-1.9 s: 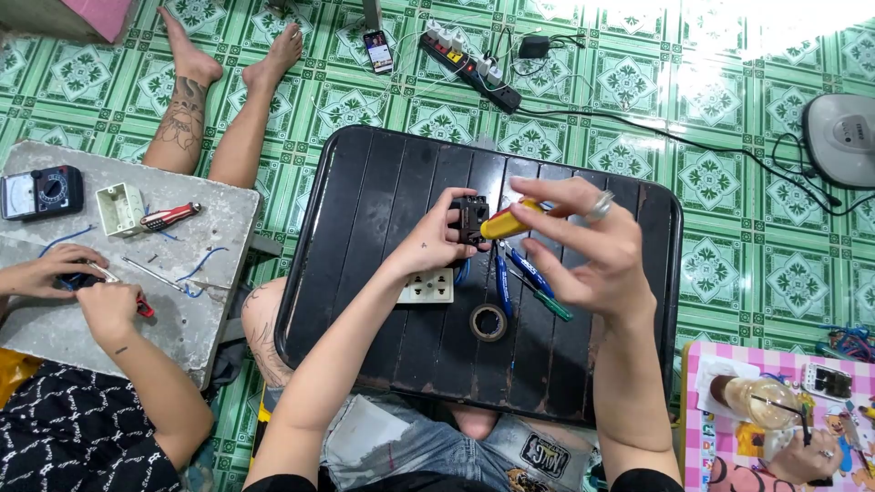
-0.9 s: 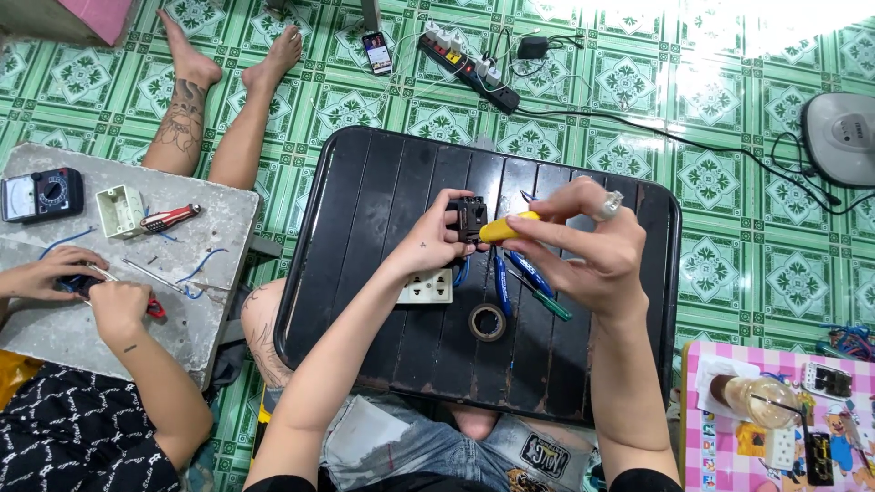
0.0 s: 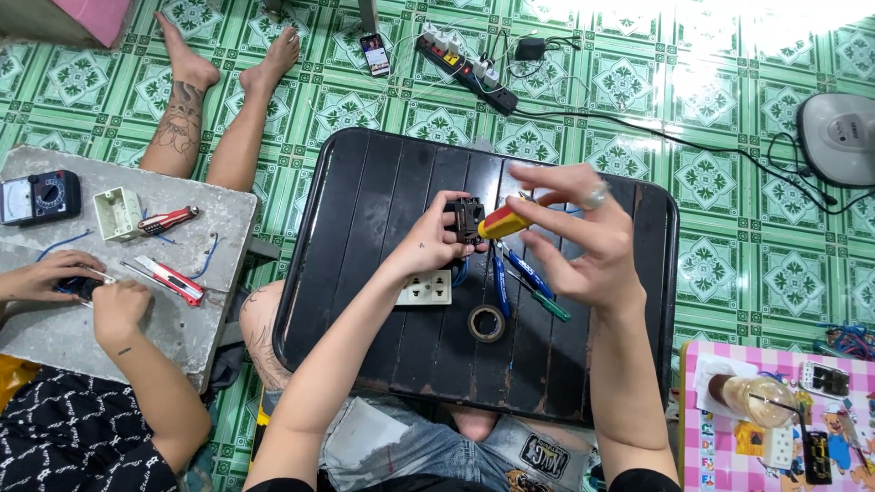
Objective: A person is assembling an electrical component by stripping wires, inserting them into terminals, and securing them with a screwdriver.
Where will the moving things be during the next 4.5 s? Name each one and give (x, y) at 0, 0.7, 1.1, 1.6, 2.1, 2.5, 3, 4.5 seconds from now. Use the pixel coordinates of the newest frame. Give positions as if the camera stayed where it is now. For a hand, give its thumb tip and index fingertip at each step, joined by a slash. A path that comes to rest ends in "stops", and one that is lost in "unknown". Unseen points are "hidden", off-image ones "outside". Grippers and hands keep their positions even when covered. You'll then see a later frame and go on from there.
right hand: (511, 223)/(508, 209) (510, 230)/(510, 222) (507, 229)/(516, 213) (511, 227)/(513, 220) (514, 231)/(503, 214) (513, 237)/(503, 218) (506, 239)/(503, 230) (512, 230)/(516, 210)

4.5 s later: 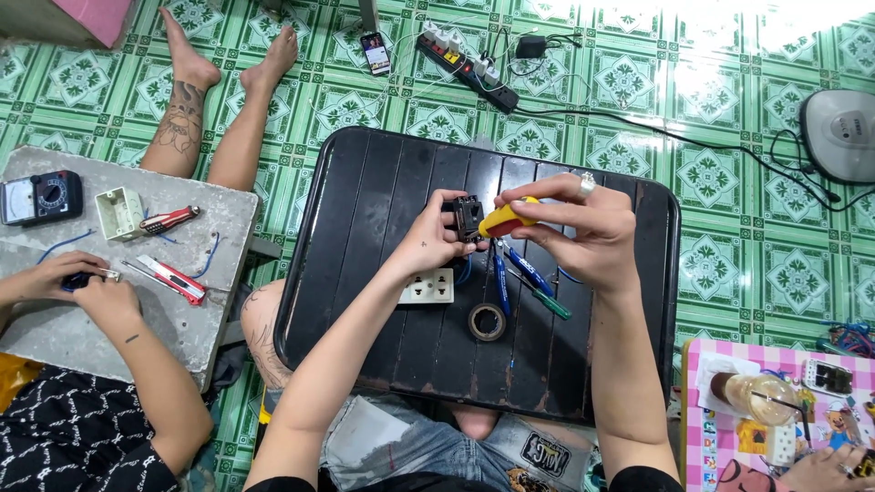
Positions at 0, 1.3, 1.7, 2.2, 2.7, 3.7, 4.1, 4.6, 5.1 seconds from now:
yellow and red screwdriver: (505, 219) (507, 223) (514, 212) (514, 220) (520, 212) (599, 230) (618, 255) (638, 267) (677, 255)
left hand: (470, 249)/(464, 192) (471, 248)/(464, 194) (470, 248)/(463, 195) (470, 249)/(466, 196) (471, 250)/(466, 196) (474, 258)/(470, 195) (475, 261)/(471, 196) (485, 236)/(478, 193) (455, 222)/(479, 186)
right hand: (511, 228)/(515, 208) (512, 238)/(510, 222) (499, 232)/(512, 205) (518, 242)/(515, 225) (499, 235)/(509, 206) (577, 197)/(584, 160) (583, 219)/(599, 194) (583, 230)/(591, 217) (634, 200)/(632, 201)

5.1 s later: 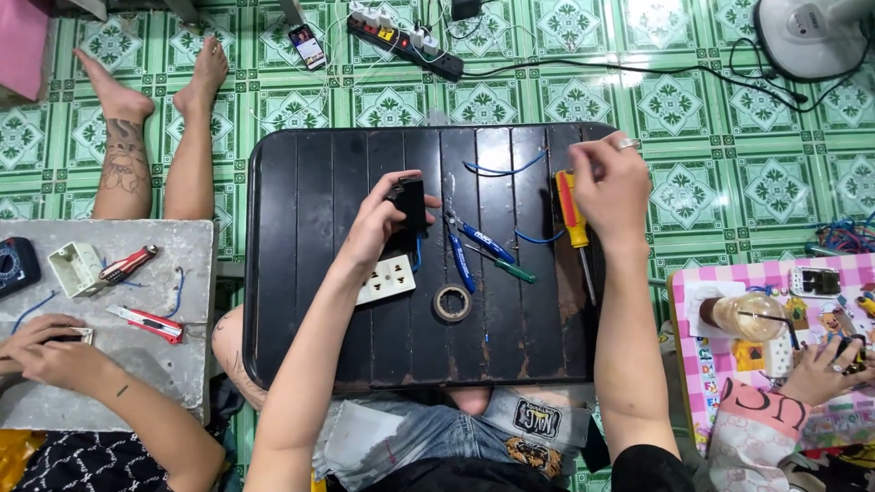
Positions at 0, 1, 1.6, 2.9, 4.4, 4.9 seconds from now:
black circuit breaker: (407, 205) (419, 213) (436, 222) (419, 213) (418, 195) (418, 195)
short blue wire: (509, 171) (491, 184) (488, 195) (488, 196) (461, 217) (459, 219)
left hand: (401, 214)/(418, 171) (413, 237)/(432, 182) (435, 252)/(450, 199) (431, 239)/(426, 184) (442, 225)/(438, 214) (440, 226)/(432, 220)
right hand: (576, 154)/(576, 154) (505, 189)/(499, 186) (502, 195)/(495, 191) (508, 191)/(494, 191) (479, 213)/(471, 212) (474, 219)/(468, 219)

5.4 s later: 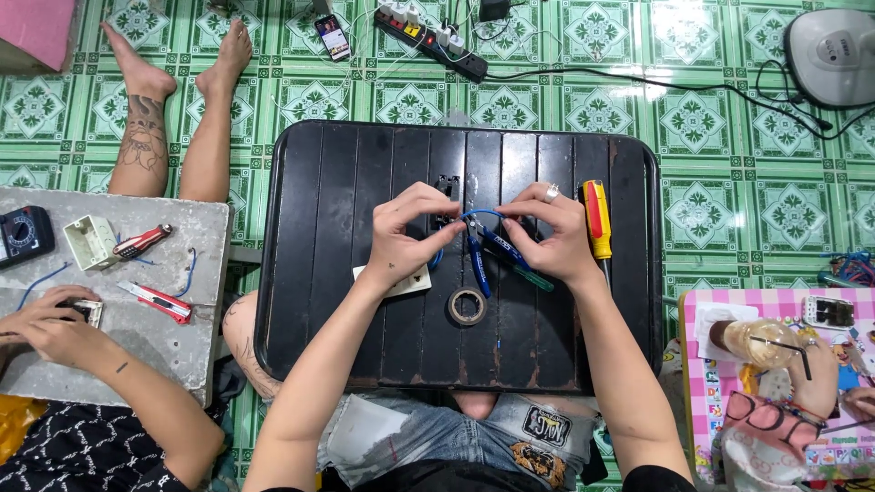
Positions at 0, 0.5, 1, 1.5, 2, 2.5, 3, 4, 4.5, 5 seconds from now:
short blue wire: (485, 212) (487, 208) (483, 203) (483, 204) (482, 207) (500, 235) (516, 200) (513, 192) (511, 196) (504, 200)
left hand: (465, 220)/(461, 207) (460, 210)/(463, 202) (465, 217)/(460, 191) (457, 205)/(457, 187) (458, 207)/(458, 199) (455, 205)/(457, 191) (466, 219)/(463, 230) (470, 229)/(458, 201) (466, 226)/(459, 203) (449, 215)/(447, 197)
right hand: (504, 216)/(498, 212) (508, 213)/(501, 208) (505, 214)/(497, 206) (502, 216)/(496, 214) (503, 219)/(496, 219) (494, 238)/(494, 231) (510, 202)/(545, 184) (500, 206)/(499, 196) (497, 206)/(494, 203) (488, 213)/(487, 212)

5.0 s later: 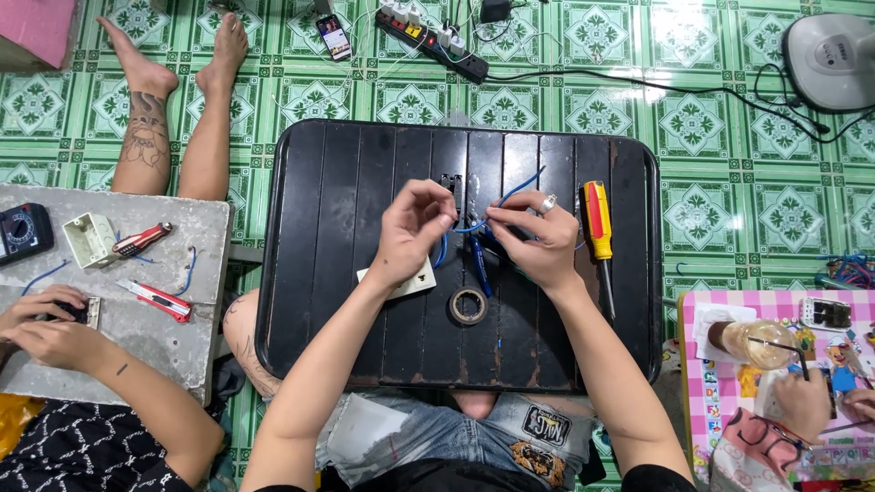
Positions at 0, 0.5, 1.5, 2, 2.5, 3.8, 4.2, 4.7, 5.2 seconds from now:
short blue wire: (505, 200) (513, 195) (504, 198) (511, 197) (514, 196) (478, 219) stops
left hand: (449, 215)/(448, 197) (468, 232)/(471, 215) (468, 241)/(470, 243) (474, 239)/(470, 238) (477, 236)/(473, 211) (462, 218)/(458, 196) (467, 223)/(469, 214) (466, 220)/(458, 188) (471, 230)/(481, 212)
right hand: (489, 213)/(488, 212) (499, 208)/(497, 207) (492, 219)/(491, 217) (498, 216)/(499, 215) (504, 209)/(504, 206) (490, 217)/(487, 218) (493, 227)/(488, 240) (475, 228)/(476, 221) (489, 220)/(489, 227)

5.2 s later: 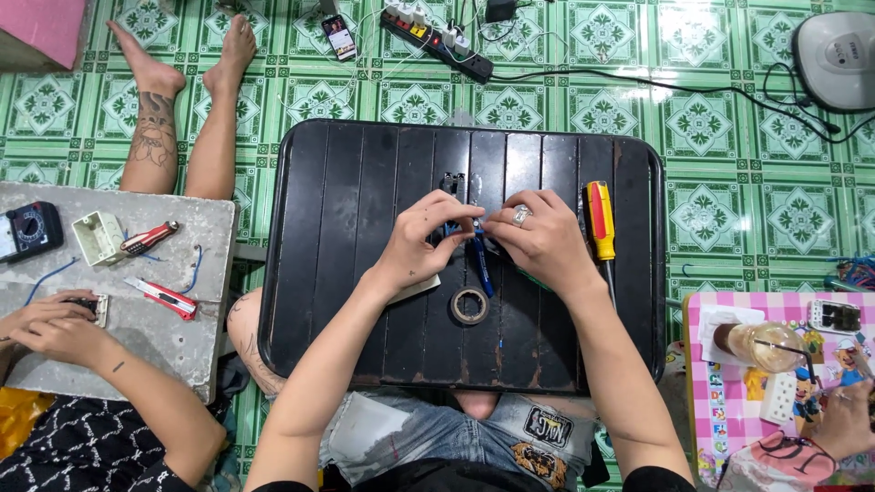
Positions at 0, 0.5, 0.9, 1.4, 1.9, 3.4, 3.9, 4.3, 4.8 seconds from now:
yellow and red screwdriver: (602, 232) (602, 232) (602, 232) (602, 232) (602, 232) (621, 211) (541, 242) (539, 225) (539, 217)
black circuit breaker: (454, 189) (454, 189) (451, 200) (446, 217) (458, 223) (437, 221) (441, 224) stops
short blue wire: (480, 223) (491, 223) (493, 207) (494, 205) (504, 200) (487, 207) (487, 207) (487, 207) hidden
left hand: (472, 229)/(483, 211) (475, 232)/(464, 181) (457, 221)/(443, 182) (451, 240)/(468, 187) (471, 241)/(479, 190) (477, 242)/(466, 196) (480, 246)/(473, 201) (477, 248)/(473, 202) (477, 252)/(459, 205)
right hand: (490, 219)/(490, 227) (497, 217)/(496, 221) (505, 207)/(500, 204) (516, 202)/(511, 196) (518, 204)/(514, 199) (628, 213)/(661, 186) (513, 251)/(567, 223) (502, 231)/(554, 195) (479, 217)/(491, 193)

